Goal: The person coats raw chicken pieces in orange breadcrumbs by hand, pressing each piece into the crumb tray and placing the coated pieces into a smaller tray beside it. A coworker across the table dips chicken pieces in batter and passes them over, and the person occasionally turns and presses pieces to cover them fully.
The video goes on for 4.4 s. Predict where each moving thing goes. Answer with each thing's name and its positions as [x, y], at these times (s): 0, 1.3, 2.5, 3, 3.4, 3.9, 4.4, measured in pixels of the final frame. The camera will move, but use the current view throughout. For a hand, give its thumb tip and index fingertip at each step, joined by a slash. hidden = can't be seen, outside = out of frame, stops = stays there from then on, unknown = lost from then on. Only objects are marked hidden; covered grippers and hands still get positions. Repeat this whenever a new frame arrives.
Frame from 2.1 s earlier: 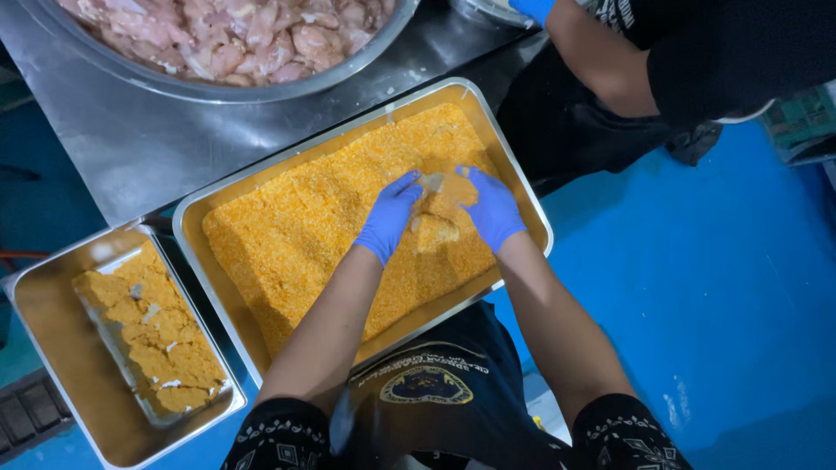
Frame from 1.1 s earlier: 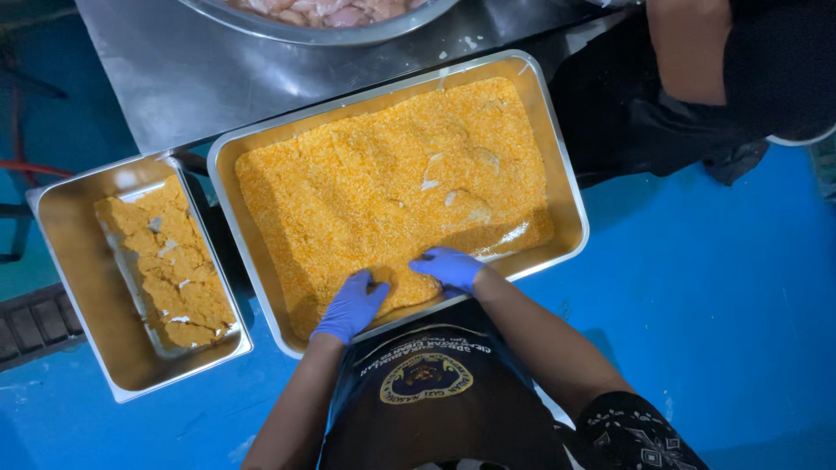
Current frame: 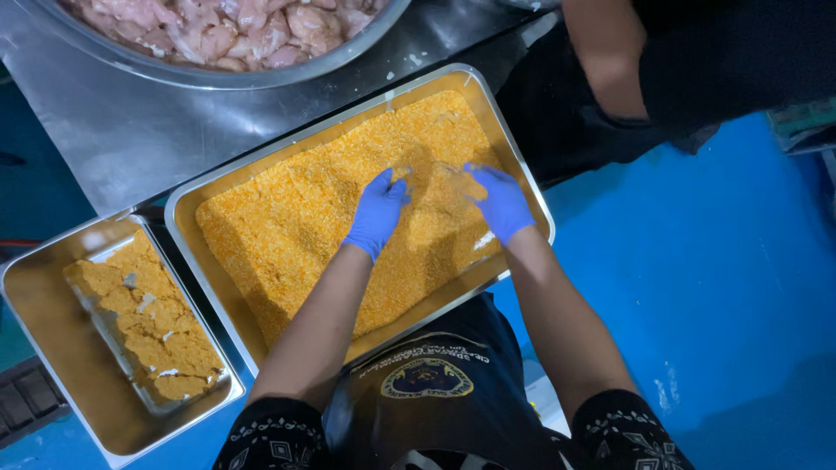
left hand: [409, 181]/[403, 167] [353, 338]/[332, 327] [262, 244]/[241, 229] [340, 327]/[322, 301] [348, 325]/[329, 298] [307, 282]/[292, 269] [274, 265]/[267, 256]
right hand: [468, 181]/[463, 169] [401, 302]/[405, 290] [281, 210]/[274, 203] [367, 320]/[361, 310] [379, 304]/[388, 290] [336, 260]/[333, 256] [294, 239]/[289, 231]

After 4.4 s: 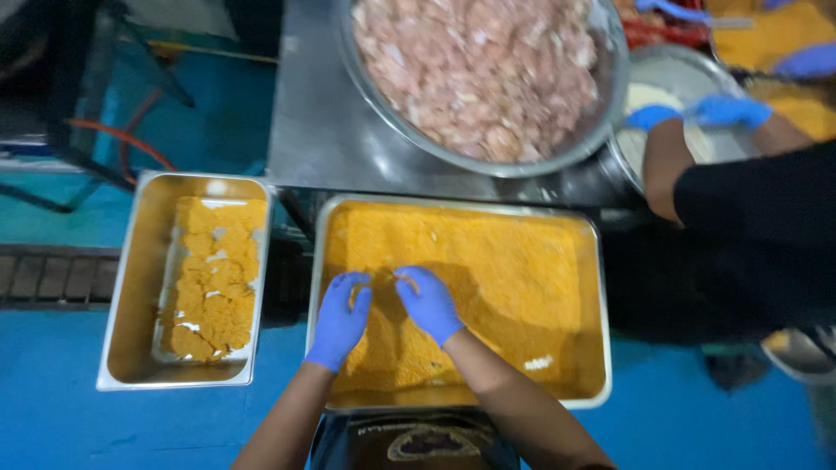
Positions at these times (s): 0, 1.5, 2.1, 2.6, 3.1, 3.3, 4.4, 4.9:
left hand: [365, 294]/[363, 284] [380, 344]/[384, 331] [388, 322]/[378, 296] [421, 349]/[400, 299] [440, 353]/[443, 312] [437, 349]/[439, 320] [422, 385]/[427, 356] [408, 385]/[411, 364]
right hand: [397, 283]/[395, 274] [406, 256]/[394, 250] [404, 340]/[403, 312] [460, 354]/[483, 321] [443, 354]/[459, 312] [446, 363]/[453, 327] [482, 344]/[500, 330] [501, 349]/[509, 330]

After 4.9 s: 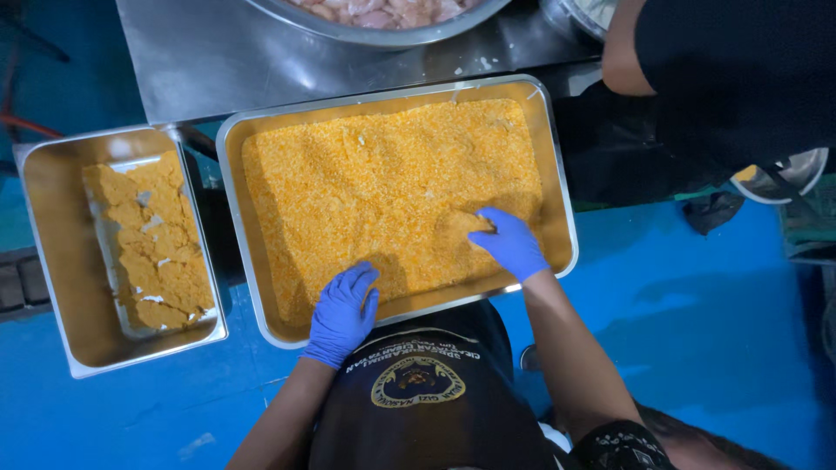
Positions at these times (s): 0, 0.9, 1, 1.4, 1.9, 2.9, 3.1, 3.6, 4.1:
breaded chicken piece: [460, 231] [442, 242] [442, 242] [442, 242] [446, 242] [437, 239] [436, 238] [437, 241] [451, 237]
right hand: [469, 236]/[475, 214] [409, 268]/[436, 222] [432, 257]/[444, 233] [480, 244]/[483, 228] [461, 233]/[462, 230] [401, 278]/[426, 224] [425, 269]/[440, 242] [445, 229]/[450, 230] [451, 266]/[458, 245]

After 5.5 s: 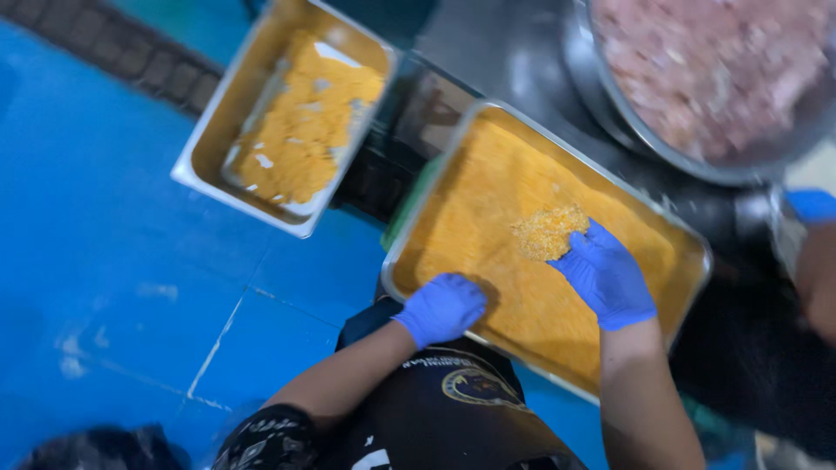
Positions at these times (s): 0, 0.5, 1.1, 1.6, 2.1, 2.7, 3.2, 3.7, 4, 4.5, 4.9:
breaded chicken piece: [549, 232] [341, 137] [300, 174] stops
breaded chicken piece: hidden hidden hidden hidden [538, 308] [554, 319] [523, 285] [523, 285] [518, 286] [511, 286] [506, 287]
left hand: [480, 312]/[475, 306] [482, 291]/[474, 286] [477, 308]/[471, 301] [471, 306]/[474, 289] [470, 304]/[472, 292] [472, 303]/[474, 294] [470, 305]/[466, 291] [482, 317]/[481, 305] stops
right hand: [576, 238]/[559, 215] [303, 131]/[303, 124] [499, 244]/[499, 242] [513, 282]/[526, 277] [551, 286]/[536, 282] [550, 317]/[549, 311] [502, 331]/[532, 311] [506, 305]/[537, 280] [475, 298]/[508, 263] [478, 299]/[514, 260] [509, 297]/[530, 273]

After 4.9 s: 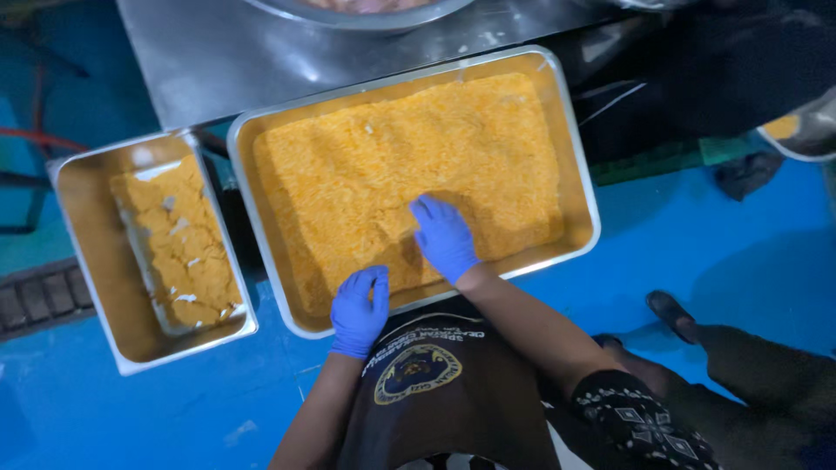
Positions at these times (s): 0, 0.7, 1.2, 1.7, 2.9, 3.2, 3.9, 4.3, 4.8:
breaded chicken piece: [406, 230] [427, 220] [435, 218] [444, 216] [426, 219] [364, 222] [183, 324] [189, 310] [189, 310]
left hand: [383, 278]/[382, 272] [391, 276]/[387, 272] [392, 277]/[388, 272] [392, 277]/[389, 272] [381, 210]/[413, 195] [285, 239]/[318, 205] [99, 324]/[115, 313] [311, 239]/[295, 220] [368, 240]/[332, 223]
right hand: [415, 236]/[410, 204] [444, 255]/[454, 254] [412, 254]/[420, 199] [432, 221]/[441, 193] [442, 216]/[435, 203] [424, 195]/[415, 197] [418, 214]/[416, 207] [388, 202]/[403, 187] [397, 200]/[397, 213]

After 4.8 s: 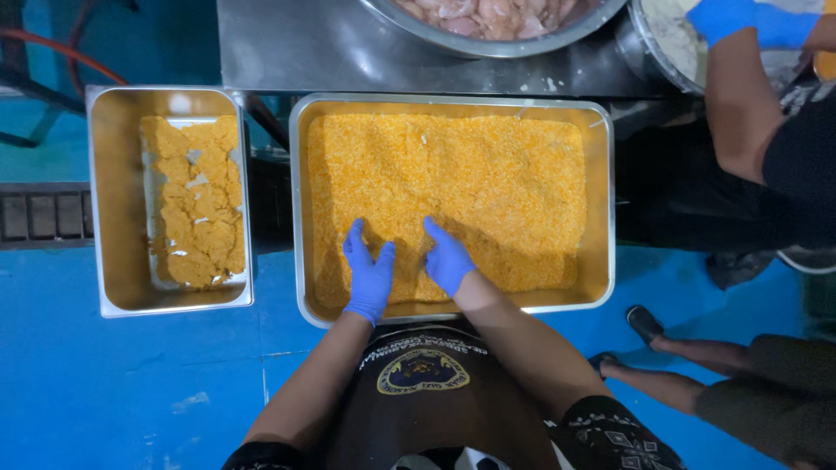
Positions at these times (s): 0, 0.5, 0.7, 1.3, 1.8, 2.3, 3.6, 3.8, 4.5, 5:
breaded chicken piece: [421, 248] [447, 225] [453, 219] [439, 240] [439, 240] [439, 240] [438, 244] [444, 238] stops
left hand: [392, 247]/[361, 222] [386, 261]/[371, 236] [393, 276]/[384, 251] [432, 301]/[426, 286] [409, 288]/[404, 278] stops
right hand: [428, 216]/[423, 229] [456, 230]/[461, 222] [466, 230]/[476, 216] [459, 261]/[465, 248] [422, 280]/[421, 236] [422, 278]/[439, 224] [456, 238]/[459, 222] [465, 239]/[472, 213] [408, 289]/[417, 237] [475, 245]/[485, 236]

